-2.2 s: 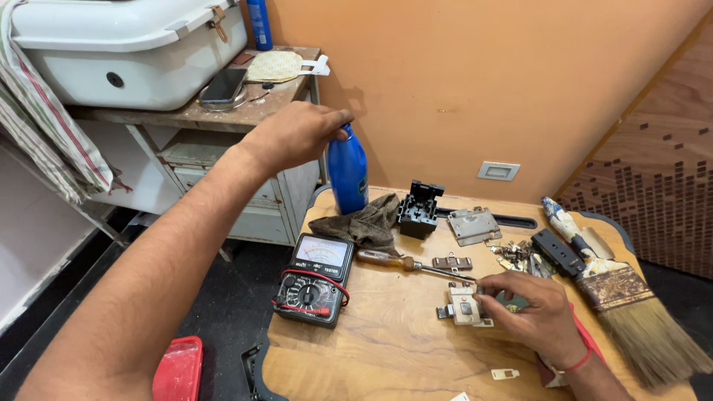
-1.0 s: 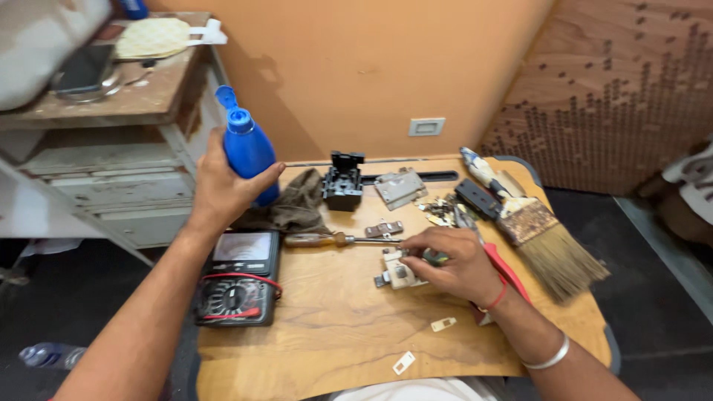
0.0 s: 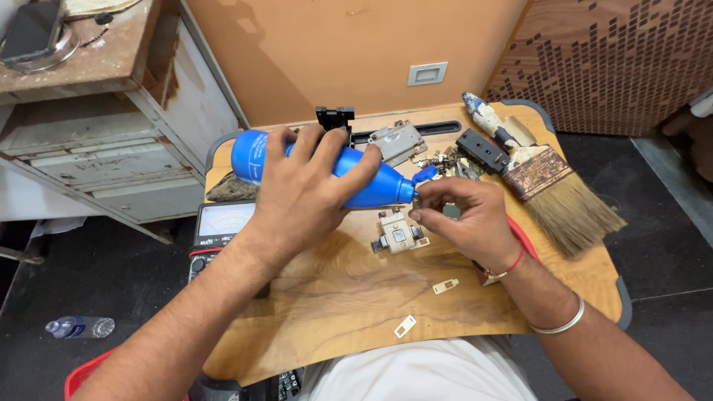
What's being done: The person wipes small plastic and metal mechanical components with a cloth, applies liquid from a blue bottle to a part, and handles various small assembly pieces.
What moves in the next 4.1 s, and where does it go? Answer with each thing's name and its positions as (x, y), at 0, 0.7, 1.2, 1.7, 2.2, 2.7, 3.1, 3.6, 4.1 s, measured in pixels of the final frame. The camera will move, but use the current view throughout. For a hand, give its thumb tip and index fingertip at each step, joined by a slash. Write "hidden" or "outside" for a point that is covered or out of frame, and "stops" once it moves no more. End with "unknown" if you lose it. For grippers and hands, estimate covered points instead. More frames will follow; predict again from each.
blue flip-top bottle: (329, 174) (322, 169) (317, 169) (315, 168) (316, 164) (318, 157) (320, 150) (318, 142) (326, 143)
left hand: (356, 186)/(376, 151) (350, 180)/(373, 155) (347, 177)/(371, 157) (347, 178)/(371, 156) (350, 173)/(370, 155) (346, 168)/(375, 148) (354, 161)/(382, 144) (359, 156)/(381, 139) (368, 159)/(392, 136)
right hand: (417, 217)/(419, 199) (414, 215)/(418, 202) (414, 211)/(415, 203) (413, 212)/(411, 202) (415, 209)/(410, 204) (421, 204)/(415, 196) (422, 200)/(416, 192) (434, 199)/(415, 195) (434, 185)/(430, 206)

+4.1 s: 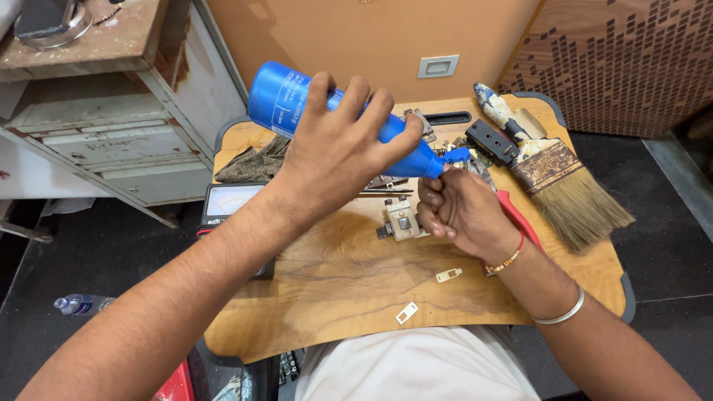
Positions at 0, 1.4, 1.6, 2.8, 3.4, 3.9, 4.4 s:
blue flip-top bottle: (341, 123) (208, 77) (219, 79) (203, 86) stops
dirty gray-brown cloth: (252, 164) (252, 164) (252, 164) (252, 164) (260, 124) (219, 129) (321, 212)
left hand: (383, 141)/(408, 118) (232, 60)/(179, 32) (248, 73)/(193, 35) (313, 159)/(294, 155) (278, 141)/(270, 135) (314, 145)/(302, 132) (354, 197)/(337, 198)
right hand: (447, 173)/(441, 193) (457, 156)/(457, 189) (445, 161)/(461, 178) (455, 167)/(465, 190) (453, 158)/(440, 169) (446, 170)/(437, 165) (440, 179)/(438, 166)

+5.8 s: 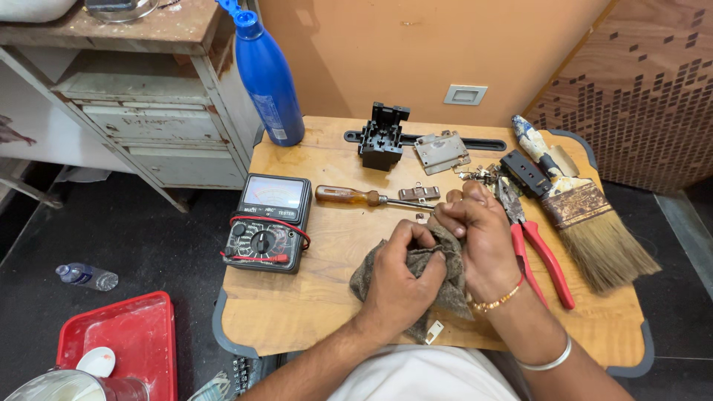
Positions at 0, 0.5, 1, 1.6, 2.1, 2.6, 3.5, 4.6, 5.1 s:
dirty gray-brown cloth: (418, 273) (417, 263) (430, 260) (416, 258) (410, 242) (410, 249) (408, 203) (431, 195) (436, 188)
left hand: (437, 254)/(425, 243) (412, 227)/(403, 221) (410, 228)/(406, 227) (397, 190)/(385, 177) (394, 251)/(395, 232) (416, 238)/(418, 209) (394, 176)/(403, 187) (446, 181)/(427, 167) (432, 164)/(429, 164)
right hand: (453, 207)/(474, 205) (431, 230)/(419, 202) (454, 198)/(449, 197) (420, 220)/(447, 234) (428, 221)/(441, 212) (466, 251)/(383, 269) (414, 238)/(406, 206) (469, 224)/(451, 217) (485, 184)/(451, 204)

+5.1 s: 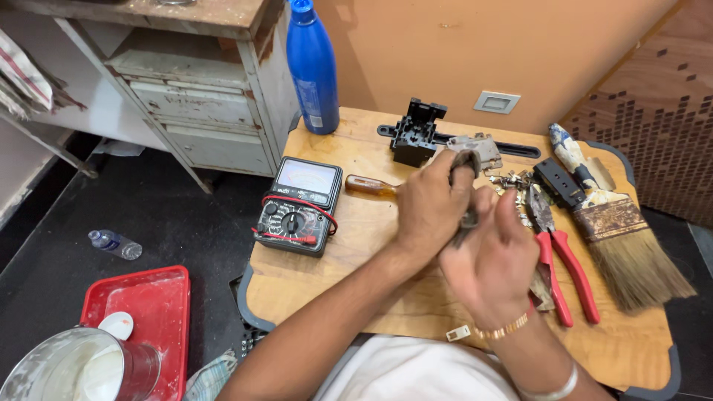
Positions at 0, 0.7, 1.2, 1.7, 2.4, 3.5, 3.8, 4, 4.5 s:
dirty gray-brown cloth: (468, 189) (493, 170) hidden hidden (453, 178) (442, 224) (462, 246) (446, 225) (448, 201)
left hand: (466, 166)/(462, 165) (536, 205)/(501, 160) (447, 133)/(446, 164) (440, 161)/(458, 165) (414, 147)/(460, 153) (456, 232)/(446, 196) (481, 246)/(456, 242) (445, 189)/(457, 211) (423, 167)/(445, 188)
right hand: (521, 189)/(484, 206) (546, 181)/(467, 153) (598, 187)/(480, 204) (448, 181)/(454, 134) (466, 217)/(449, 203) (473, 227)/(457, 209) (499, 245)/(490, 226) (481, 259)/(495, 213) (555, 304)/(453, 240)

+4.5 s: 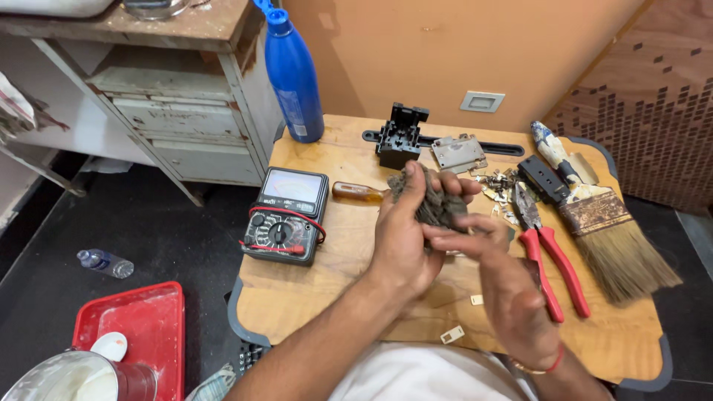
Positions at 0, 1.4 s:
dirty gray-brown cloth: (435, 204) (501, 225)
left hand: (407, 172)/(430, 192) (537, 227)/(490, 225)
right hand: (540, 301)/(442, 243) (451, 291)/(448, 273)

